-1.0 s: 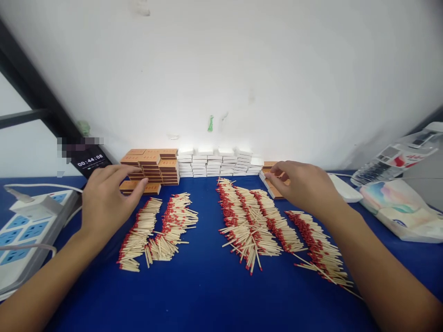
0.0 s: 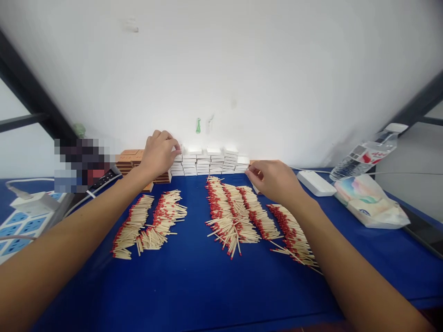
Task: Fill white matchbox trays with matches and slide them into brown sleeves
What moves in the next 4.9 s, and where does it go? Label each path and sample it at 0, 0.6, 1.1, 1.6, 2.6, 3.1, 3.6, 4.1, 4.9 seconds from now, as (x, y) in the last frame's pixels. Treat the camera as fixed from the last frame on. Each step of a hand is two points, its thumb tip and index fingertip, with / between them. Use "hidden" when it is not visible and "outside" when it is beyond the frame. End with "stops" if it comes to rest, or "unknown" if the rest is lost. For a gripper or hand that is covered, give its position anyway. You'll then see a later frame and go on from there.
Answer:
white matchbox tray: (177, 152) (194, 219) (191, 233) (191, 233) (194, 225) stops
left hand: (179, 149)/(179, 152) (191, 224)/(191, 223) (191, 244)/(193, 222) (188, 240)/(189, 228) (191, 232)/(190, 220) stops
right hand: (249, 172)/(254, 180) (225, 199)/(228, 206) (214, 220)/(212, 222) (213, 223)/(216, 226) (195, 228)/(193, 231) (210, 207)/(204, 208) (225, 209)/(227, 212) (223, 210)/(228, 213) (224, 212)/(230, 217)

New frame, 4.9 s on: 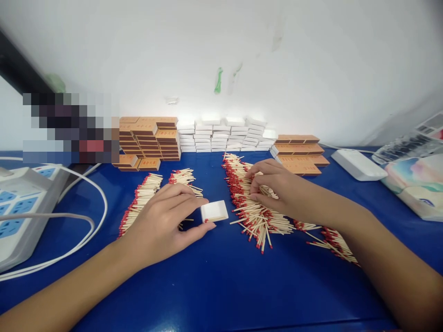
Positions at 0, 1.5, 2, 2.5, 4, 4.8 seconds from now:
right hand: (249, 197)/(255, 201) (248, 195)/(255, 201) (248, 193)/(253, 198) (249, 194)/(251, 199) (227, 216)/(227, 219) (251, 191)/(253, 195)

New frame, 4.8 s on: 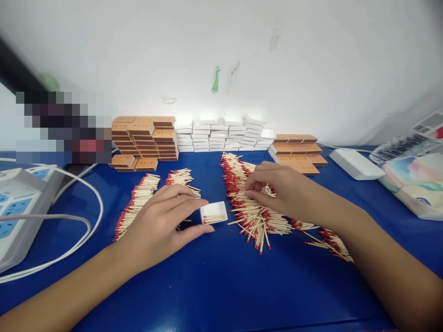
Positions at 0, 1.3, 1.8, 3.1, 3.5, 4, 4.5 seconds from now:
right hand: (250, 191)/(251, 195) (232, 203)/(234, 207) (240, 188)/(239, 192) (243, 188)/(247, 194) stops

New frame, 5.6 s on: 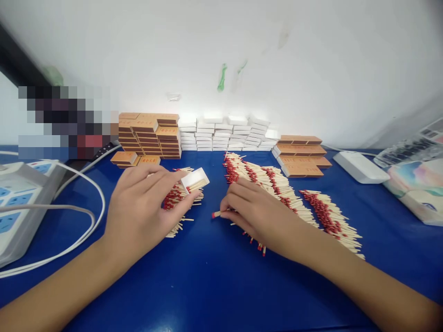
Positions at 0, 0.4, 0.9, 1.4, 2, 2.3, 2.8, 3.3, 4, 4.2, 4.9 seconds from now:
white matchbox tray: (195, 181) (198, 185) (202, 192) (211, 198) (213, 201) (214, 203) (214, 207) (207, 192) (217, 209) (213, 204) (213, 206)
small bunch of red-tipped matches: (219, 214) (216, 220) (217, 217) (218, 217) (218, 217) (218, 217) (217, 221) (217, 223) (218, 212) hidden hidden
left hand: (193, 194)/(190, 175) (196, 195)/(192, 179) (199, 202)/(198, 186) (206, 212)/(206, 193) (208, 215)/(207, 194) (208, 218)/(206, 195) (209, 217)/(207, 197) (201, 205)/(197, 185) (213, 220)/(209, 200) (209, 216)/(205, 196) (208, 215)/(207, 197)
right hand: (221, 211)/(226, 214) (224, 216)/(225, 220) (226, 211)/(229, 216) (235, 193)/(234, 197) (235, 194)/(232, 199) (233, 197)/(231, 199) (226, 201)/(225, 203) (218, 219)/(223, 216) (232, 197)/(229, 196) (250, 183)/(248, 186) (248, 191)/(252, 197)

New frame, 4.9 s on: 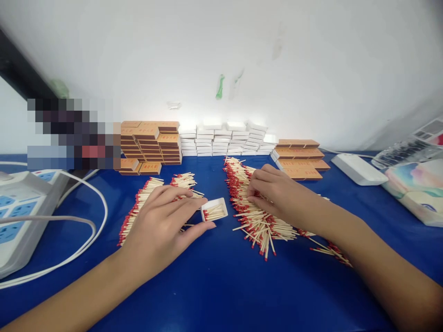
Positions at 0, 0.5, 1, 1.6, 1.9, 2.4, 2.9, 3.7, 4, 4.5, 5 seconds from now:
left hand: (209, 220)/(208, 201) (209, 220)/(211, 201) (210, 220)/(210, 201) (210, 223)/(210, 203) (215, 228)/(212, 209) (215, 228)/(213, 207) (212, 226)/(210, 204) stops
right hand: (248, 195)/(253, 201) (252, 195)/(253, 201) (252, 192)/(255, 198) (245, 197)/(244, 201) (233, 206)/(233, 212) (235, 207)/(233, 210) (248, 201)/(252, 206) (241, 200)/(249, 206) (245, 198)/(246, 203) (249, 194)/(247, 200) (250, 195)/(252, 201)

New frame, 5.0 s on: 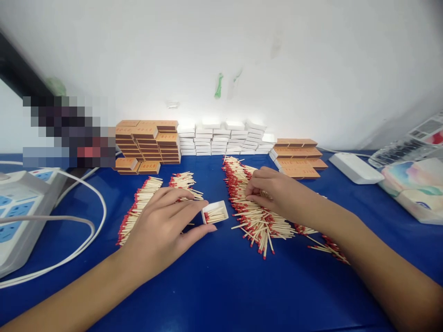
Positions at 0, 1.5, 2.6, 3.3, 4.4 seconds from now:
right hand: (249, 194)/(250, 200) (243, 195)/(247, 199) (236, 209)/(238, 212) (243, 190)/(240, 194) (243, 191)/(246, 197)

